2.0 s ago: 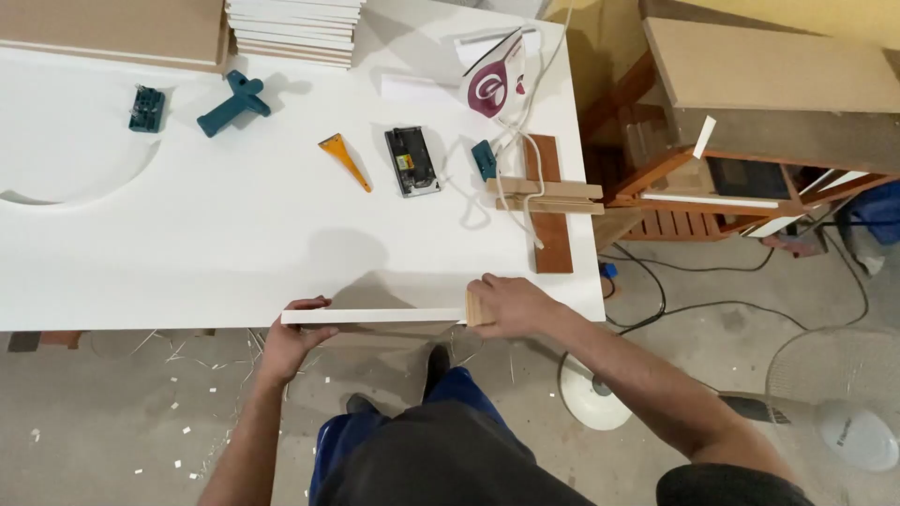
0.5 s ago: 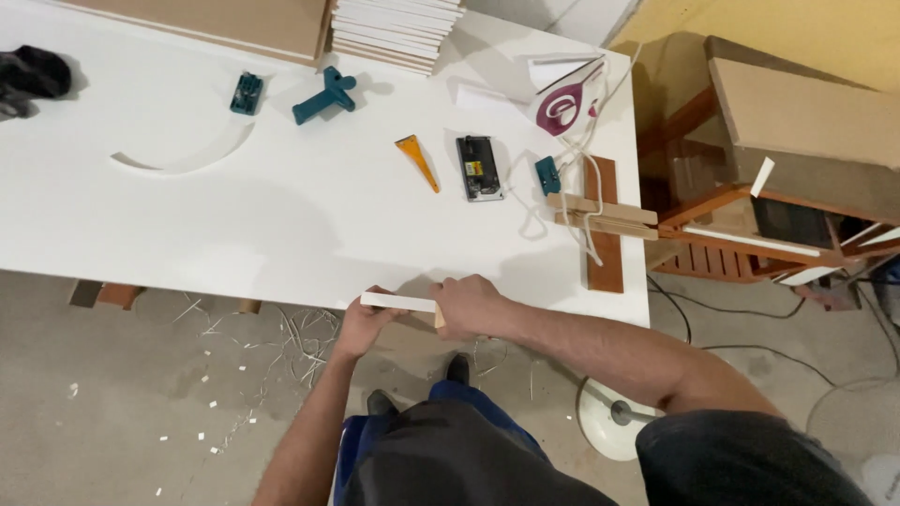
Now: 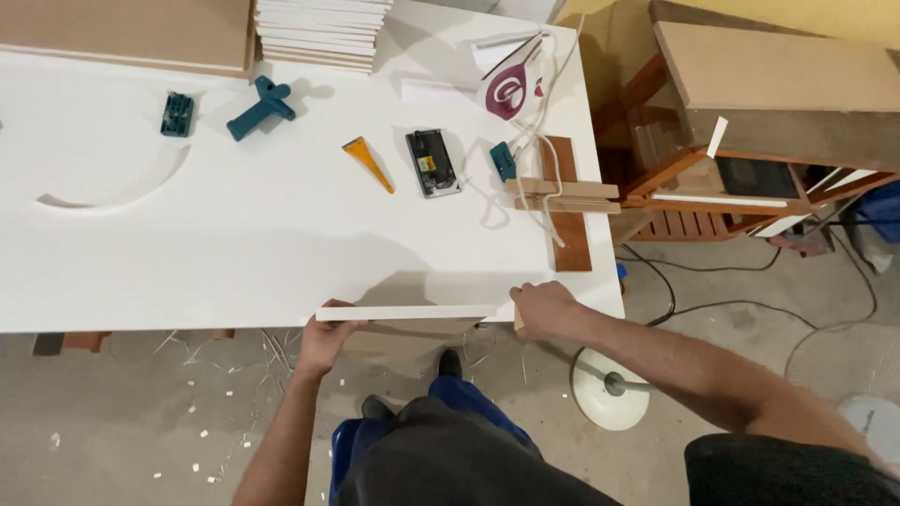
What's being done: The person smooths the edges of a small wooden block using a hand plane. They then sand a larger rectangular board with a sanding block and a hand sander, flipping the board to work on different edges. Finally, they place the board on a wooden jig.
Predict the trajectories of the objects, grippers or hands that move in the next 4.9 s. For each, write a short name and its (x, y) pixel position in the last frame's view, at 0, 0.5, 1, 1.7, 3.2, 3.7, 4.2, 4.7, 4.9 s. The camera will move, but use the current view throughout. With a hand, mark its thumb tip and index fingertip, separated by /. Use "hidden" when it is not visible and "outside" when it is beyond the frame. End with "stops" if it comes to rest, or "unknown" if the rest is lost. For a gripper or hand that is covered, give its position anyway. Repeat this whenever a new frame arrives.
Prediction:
small wooden block: (517, 318) (411, 315) (320, 307) (523, 321) (421, 317) (518, 311) (465, 211) (460, 167) (459, 172)
long MDF board with white edging: (405, 318) (401, 315) (394, 334) (403, 319) (398, 318) (399, 323) (393, 325) (403, 332) (403, 332)
left hand: (366, 321)/(357, 314) (367, 320)/(358, 313) (364, 327)/(352, 308) (360, 323)/(351, 314) (364, 319)/(355, 313) (362, 326)/(351, 317) (354, 325)/(327, 309) (252, 251)/(243, 242) (250, 164)/(235, 145)
right hand: (523, 333)/(517, 298) (413, 334)/(404, 295) (312, 344)/(324, 294) (522, 339)/(520, 306) (422, 336)/(418, 297) (516, 331)/(521, 297) (457, 219)/(471, 195) (459, 186)/(458, 155) (473, 216)/(485, 233)

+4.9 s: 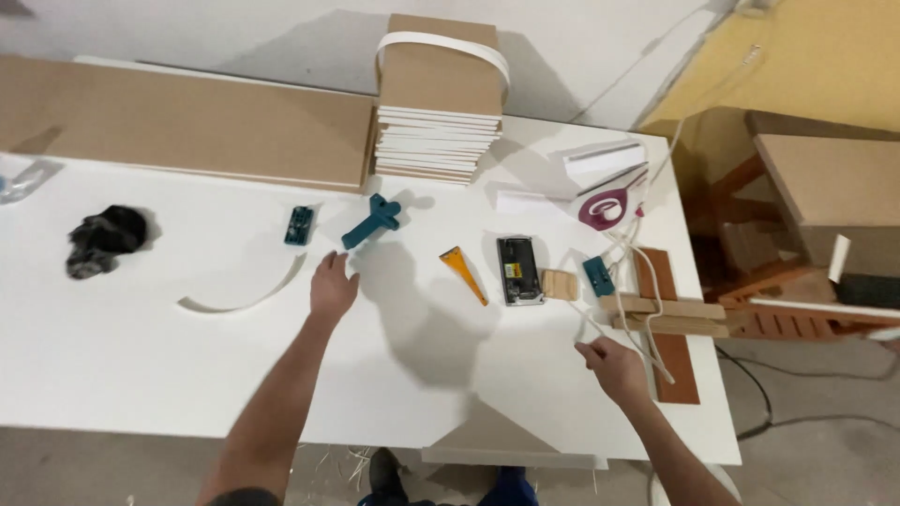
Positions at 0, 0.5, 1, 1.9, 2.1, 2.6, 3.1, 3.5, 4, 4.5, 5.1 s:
teal end cutter with knob and handle: (373, 221) (396, 225) (501, 384) (425, 485) (421, 484) (426, 452) (424, 445) (378, 490) outside outside (586, 427)
left hand: (356, 272)/(345, 254) (387, 256)/(381, 257) (498, 485)/(487, 428) (392, 452)/(418, 435) (393, 454)/(415, 437) (401, 451)/(412, 433) (427, 424)/(410, 424) (366, 487)/(365, 443) outside outside/(464, 486) (581, 451)/(558, 406)
right hand: (576, 346)/(586, 363) (545, 422)/(538, 430) (475, 412)/(495, 402) (444, 490)/(446, 465) (441, 486)/(443, 464) (440, 458)/(453, 430) (434, 459)/(452, 438) (445, 440)/(449, 423) outside outside/(454, 500) (569, 473)/(575, 454)

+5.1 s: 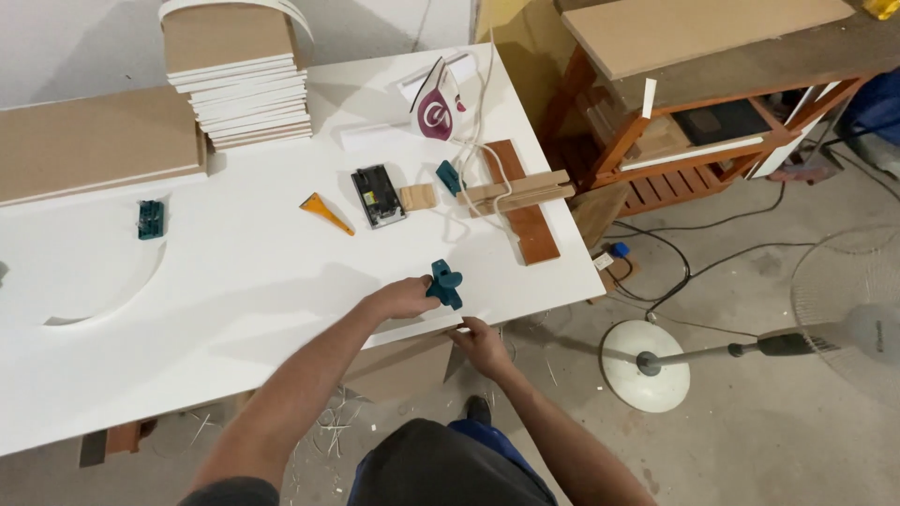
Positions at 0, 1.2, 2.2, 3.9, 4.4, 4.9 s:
long MDF board with white edging: (405, 358) (405, 358) (405, 358) (405, 358) (383, 376) (365, 390)
teal end cutter with knob and handle: (443, 285) (460, 320) (451, 300) (303, 238) (266, 214) (266, 214)
cross-shaped wooden jig: (517, 195) (517, 195) (517, 195) (517, 195) (521, 192) (515, 170)
left hand: (442, 305)/(429, 283) (441, 326)/(441, 315) (446, 321)/(452, 302) unknown
right hand: (450, 333)/(458, 319) (482, 294)/(464, 324) (490, 317)/(483, 290) (313, 262)/(324, 243) (513, 252)/(528, 232) (522, 230)/(541, 206)

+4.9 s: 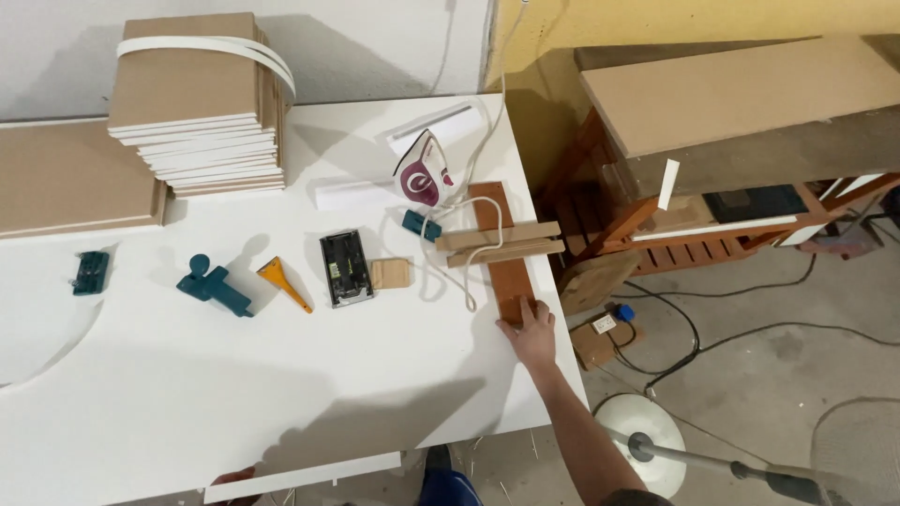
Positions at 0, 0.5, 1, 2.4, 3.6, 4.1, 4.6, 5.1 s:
long MDF board with white edging: (304, 478) (302, 470) outside (334, 415) (339, 400) (337, 410) (316, 415) (375, 407)
small teal edge trimmer: (420, 225) (420, 225) (420, 225) (420, 225) (426, 201) (435, 245) (633, 412) (651, 443)
cross-shaped wooden jig: (502, 246) (496, 223) stops
left hand: (264, 485)/(254, 466) (256, 491)/(250, 484) outside (376, 343)/(343, 351) (392, 365)/(349, 332) (392, 359)/(348, 331) (427, 368)/(402, 342) (535, 353)/(511, 323)
right hand: (497, 323)/(523, 297) (332, 486)/(345, 415) outside (590, 364)/(594, 365) (399, 217)/(399, 197) (434, 251)/(438, 244) (607, 377)/(604, 351) (628, 420)/(623, 413)

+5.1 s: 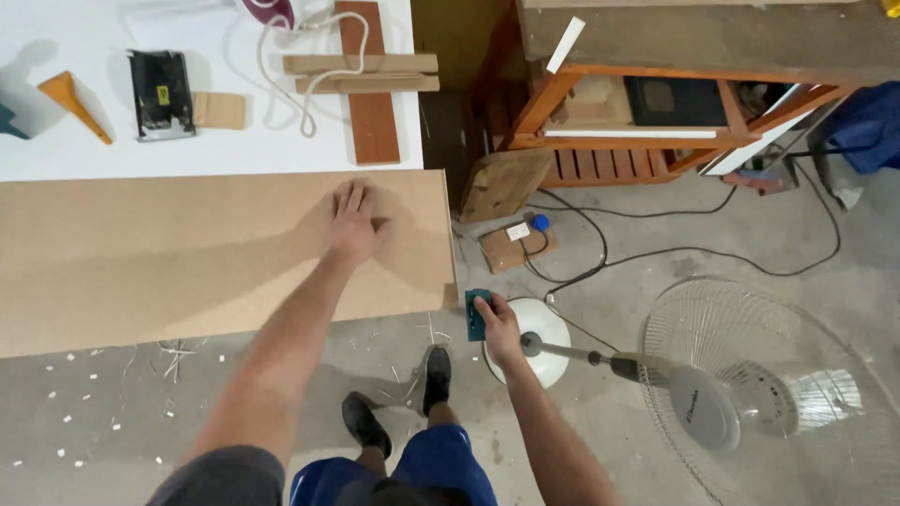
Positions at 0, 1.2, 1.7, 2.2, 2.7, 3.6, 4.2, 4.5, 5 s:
long MDF board with white edging: (183, 260) (208, 259) (213, 258) (219, 260) (216, 259) (211, 261) (160, 266) stops
small teal edge trimmer: (478, 315) (456, 217) (491, 150) (471, 322) (466, 303) (493, 156) (471, 319) (350, 408) (157, 411)
left hand: (389, 226)/(369, 193) (401, 224)/(377, 185) (402, 225)/(377, 187) (398, 224)/(373, 187) (400, 222)/(376, 186) (402, 230)/(379, 189) (453, 337)/(459, 317) (358, 418)/(349, 420) (173, 418)/(181, 423)
right hand: (475, 299)/(475, 294) (449, 202)/(451, 205) (487, 145)/(493, 140) (469, 301)/(471, 297) (463, 285)/(463, 282) (492, 141)/(502, 147) (473, 313)/(478, 290) (361, 404)/(361, 372) (300, 349)/(307, 353)

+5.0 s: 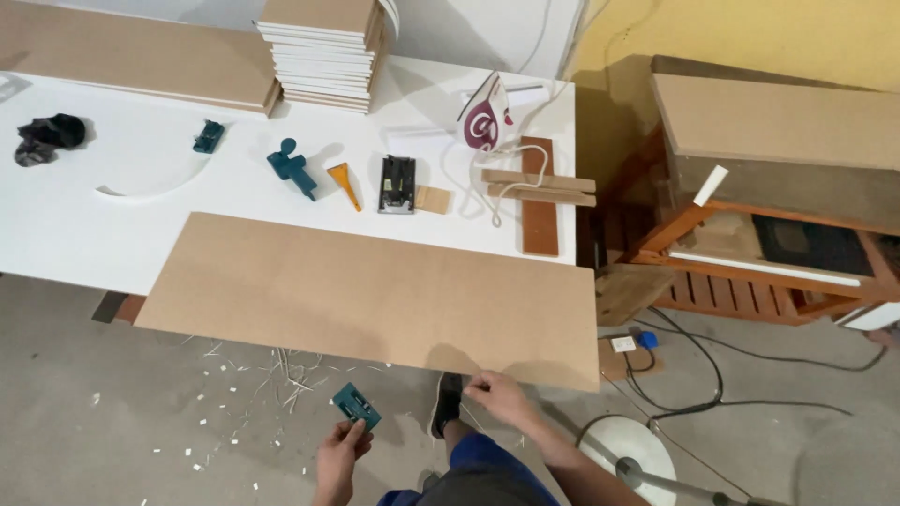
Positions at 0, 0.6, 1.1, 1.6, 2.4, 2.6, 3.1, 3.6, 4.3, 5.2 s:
long MDF board with white edging: (380, 298) (380, 298) (380, 298) (380, 298) (433, 299) stops
small teal edge trimmer: (356, 408) (354, 324) (454, 247) (473, 264) stops
black hand sander: (397, 184) (395, 181) (547, 306) (620, 360) (591, 332) (590, 313) (590, 328) (584, 362) (581, 300) (595, 290)
left hand: (361, 419)/(362, 426) (358, 342)/(355, 349) (448, 262)/(445, 266) (478, 288)/(472, 284) (556, 302)/(538, 273) (553, 302)/(536, 273) stops
right hand: (466, 387)/(469, 393) (393, 169)/(404, 154) (565, 294)/(547, 288) (640, 355)/(634, 350) (603, 313)/(602, 324) (605, 298)/(602, 308) (602, 311)/(602, 321) (593, 336)/(595, 341) (588, 290)/(589, 295) (610, 279)/(608, 289)

